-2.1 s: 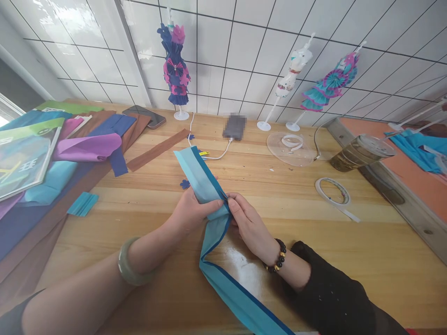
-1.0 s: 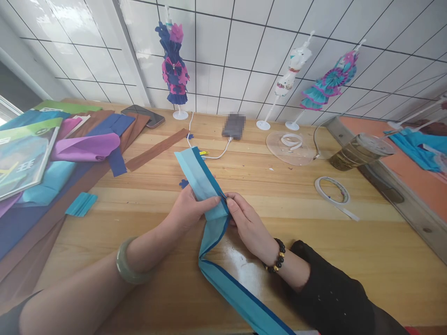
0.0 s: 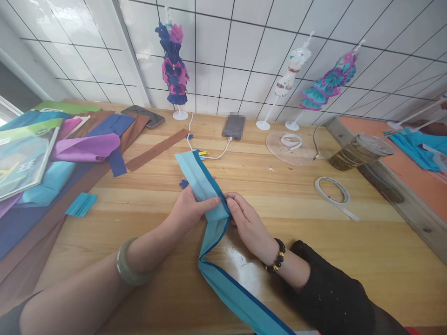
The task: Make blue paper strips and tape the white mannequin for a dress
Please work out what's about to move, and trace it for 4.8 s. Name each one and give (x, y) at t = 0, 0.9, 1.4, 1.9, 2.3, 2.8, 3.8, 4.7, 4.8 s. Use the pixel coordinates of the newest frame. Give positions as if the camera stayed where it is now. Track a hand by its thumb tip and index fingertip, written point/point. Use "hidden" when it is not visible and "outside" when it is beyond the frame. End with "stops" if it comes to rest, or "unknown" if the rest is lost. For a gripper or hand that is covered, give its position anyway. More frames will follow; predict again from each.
left hand: (222, 199)/(216, 180) (219, 196)/(217, 184) (220, 198)/(218, 184) (224, 200)/(222, 188) (223, 201)/(221, 191) (220, 196)/(217, 188) stops

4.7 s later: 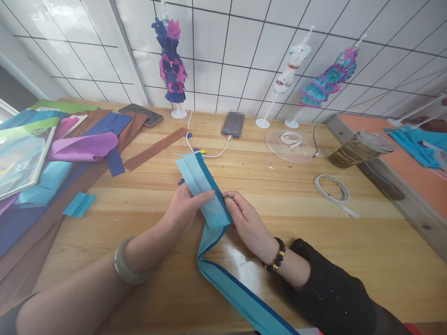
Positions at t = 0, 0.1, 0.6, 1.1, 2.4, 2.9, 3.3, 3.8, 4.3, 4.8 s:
long light blue paper strip with dark blue edge: (212, 234) (212, 234) (212, 240) (212, 240) (212, 244) (210, 245) stops
left hand: (215, 192)/(215, 188) (216, 193)/(215, 187) (221, 198)/(220, 186) (222, 199)/(222, 191) (214, 191)/(214, 190) (219, 194)/(219, 187) stops

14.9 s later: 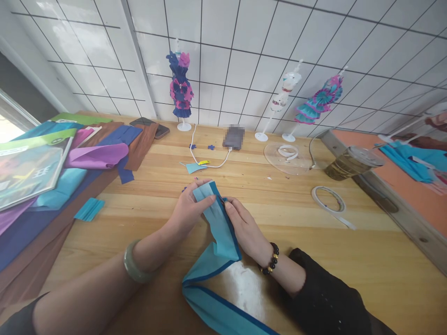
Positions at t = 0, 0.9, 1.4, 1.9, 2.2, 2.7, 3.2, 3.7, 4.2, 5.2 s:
long light blue paper strip with dark blue edge: (209, 263) (211, 270) (211, 270) (211, 272) (212, 273) (212, 273) (212, 272) (212, 273) (211, 270) (205, 273)
left hand: (217, 197)/(211, 182) (221, 202)/(216, 185) (220, 200)/(214, 184) (220, 200)/(215, 184) (222, 202)/(217, 186) (222, 202)/(217, 186) (222, 202)/(217, 187) (223, 203)/(219, 187) (218, 198)/(213, 184) (217, 195)/(210, 182)

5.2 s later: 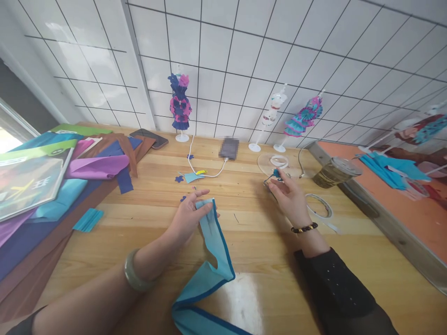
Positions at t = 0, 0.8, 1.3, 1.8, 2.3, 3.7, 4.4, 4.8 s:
long light blue paper strip with dark blue edge: (204, 281) (188, 262) stops
left hand: (215, 204)/(208, 191) (221, 213)/(217, 189) (216, 206)/(212, 191) (214, 206)/(214, 200) (218, 211)/(217, 213) (215, 207)/(213, 206) stops

